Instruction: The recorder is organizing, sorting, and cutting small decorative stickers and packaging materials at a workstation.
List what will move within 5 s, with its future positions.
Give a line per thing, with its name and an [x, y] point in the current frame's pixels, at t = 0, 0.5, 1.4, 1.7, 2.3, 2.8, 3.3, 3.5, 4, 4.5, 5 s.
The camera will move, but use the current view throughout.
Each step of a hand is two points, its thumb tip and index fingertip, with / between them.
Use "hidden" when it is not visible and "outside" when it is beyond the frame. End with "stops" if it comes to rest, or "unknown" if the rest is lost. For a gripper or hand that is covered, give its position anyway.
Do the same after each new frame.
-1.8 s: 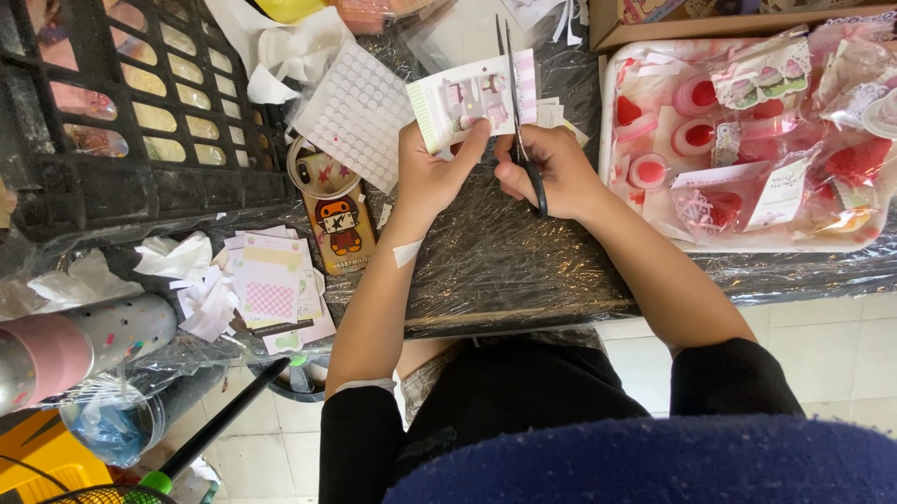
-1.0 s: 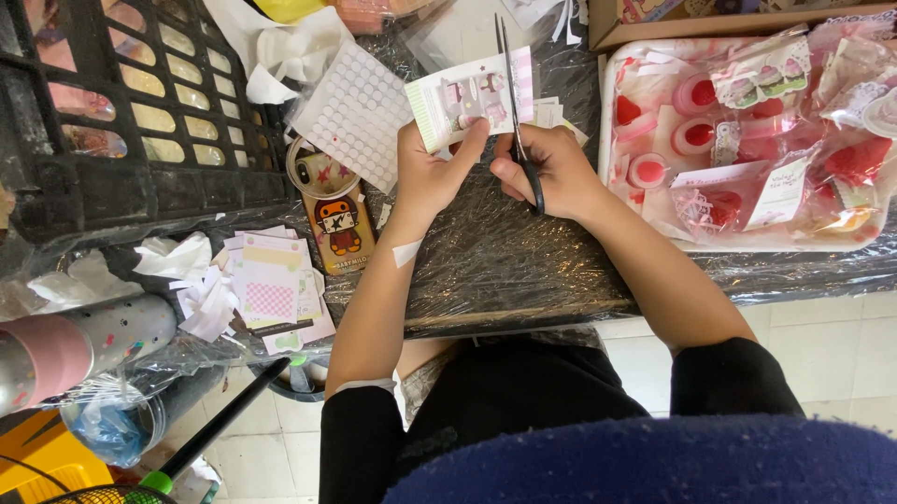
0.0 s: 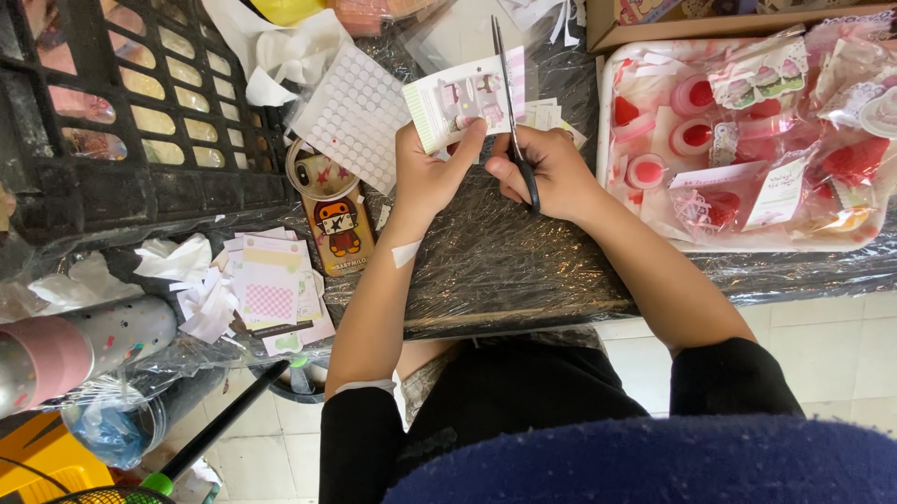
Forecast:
white card with pink hair clips: [458, 102] [428, 84] [407, 57] [428, 54] [428, 50] [431, 66] [470, 73] [474, 87] [460, 73] [447, 64] [449, 74]
black-handled scissors: [512, 132] [540, 115] [583, 84] [535, 96] [585, 100] [618, 22] [602, 41] [579, 48] [523, 63] [572, 53] [594, 50]
pink patterned paper strip: [516, 81] [512, 89] [512, 89] [506, 87] [527, 95] [545, 103] [545, 103] [545, 103] hidden hidden hidden
left hand: [480, 126]/[480, 121] [450, 106]/[451, 96] [396, 81]/[386, 82] [418, 80]/[415, 81] [425, 79]/[404, 49] [428, 84]/[423, 78] [460, 107]/[449, 48] [452, 105]/[448, 55] [446, 94]/[430, 36] [435, 92]/[424, 45] [436, 91]/[434, 80]
right hand: [488, 163]/[504, 169] [504, 144]/[514, 146] [543, 95]/[569, 64] [517, 113]/[552, 73] [564, 118]/[603, 100] [562, 42]/[597, 14] [560, 64]/[595, 22] [569, 79]/[579, 51] [525, 103]/[523, 70] [550, 75]/[570, 53] [538, 68]/[571, 33]

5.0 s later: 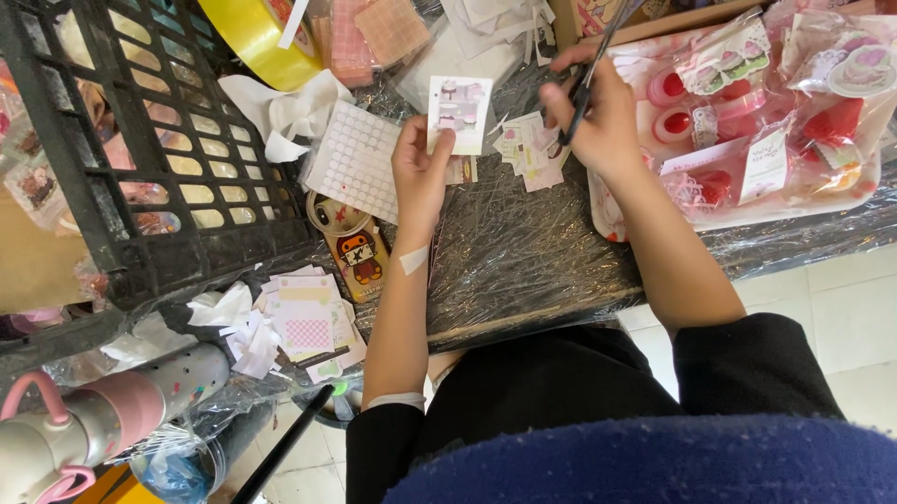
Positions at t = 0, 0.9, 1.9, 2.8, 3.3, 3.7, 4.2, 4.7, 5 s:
white card with pink hair clips: [458, 115] [492, 132] [487, 130] [485, 130] [505, 152] [490, 139] [476, 130] [462, 125] [457, 123]
black-handled scissors: [589, 76] [582, 85] [566, 90] [568, 96] [597, 81] [594, 81] [592, 71] [576, 81] [532, 112]
left hand: [449, 131]/[445, 122] [489, 153]/[484, 135] [475, 139]/[463, 116] [472, 140]/[470, 124] [506, 169]/[502, 146] [485, 149]/[476, 133] [476, 143]/[461, 121] [466, 141]/[452, 121] [461, 140]/[446, 119]
right hand: [539, 99]/[565, 64] [527, 119]/[550, 96] [515, 134]/[537, 108] [515, 134]/[537, 109] [534, 108]/[556, 82] [534, 111]/[556, 69] [568, 91]/[558, 81] [588, 124]/[540, 109] [529, 155]/[513, 132]

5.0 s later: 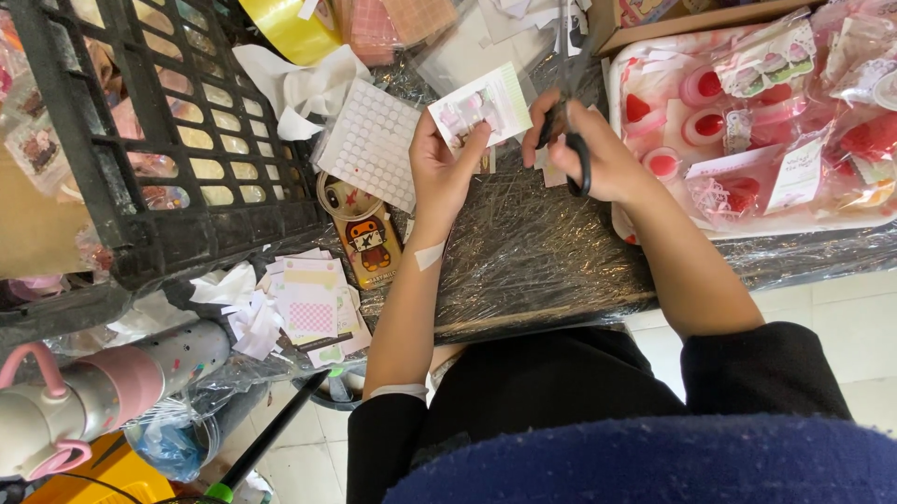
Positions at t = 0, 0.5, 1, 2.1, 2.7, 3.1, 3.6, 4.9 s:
white card with pink hair clips: [479, 109] [465, 106] [483, 114] [499, 109] [501, 101] [503, 98] [472, 107] [488, 126]
black-handled scissors: [563, 104] [528, 148] [521, 151] [526, 143] [532, 141] [531, 142] [588, 96] [590, 108]
left hand: [482, 128]/[468, 105] [468, 122]/[457, 102] [485, 134]/[476, 113] [441, 119]/[486, 132] [474, 128]/[485, 114] [498, 147]/[500, 132] [451, 131]/[454, 114] [460, 133]/[464, 122]
right hand: [559, 149]/[538, 123] [541, 200]/[511, 176] [528, 217]/[501, 177] [530, 208]/[499, 166] [534, 204]/[501, 156] [533, 206]/[501, 147] [552, 173]/[537, 121] [527, 131]/[557, 106]

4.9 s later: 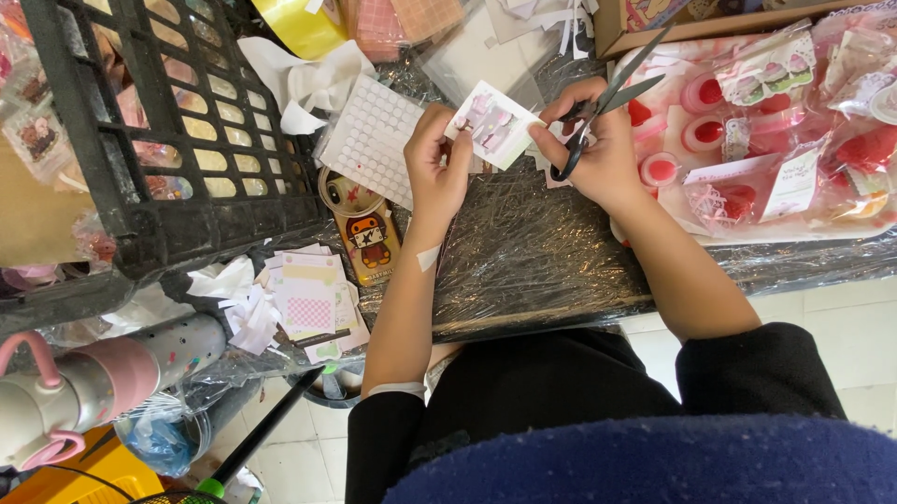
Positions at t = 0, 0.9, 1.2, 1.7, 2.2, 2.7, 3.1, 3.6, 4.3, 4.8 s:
white card with pink hair clips: [493, 125] [495, 114] [493, 120] [495, 124] [495, 125] [499, 132] [502, 133] [504, 130] [511, 117] [481, 95]
black-handled scissors: [596, 109] [588, 111] [577, 115] [573, 118] [572, 120] [572, 119] [573, 118] [596, 107] [611, 106] [557, 119]
left hand: [465, 131]/[469, 120] [453, 119]/[461, 98] [455, 120]/[462, 101] [456, 121]/[462, 103] [459, 120]/[464, 106] [463, 121]/[469, 109] [465, 124]/[470, 110] [467, 123]/[473, 109] [503, 141]/[500, 109] [472, 123]/[474, 99]
right hand: [532, 131]/[563, 106] [524, 138]/[553, 115] [521, 148]/[544, 123] [518, 153]/[541, 127] [517, 155]/[542, 128] [517, 152]/[542, 128] [520, 150]/[544, 126] [532, 137]/[555, 117] [544, 128]/[571, 105] [554, 162]/[534, 147]

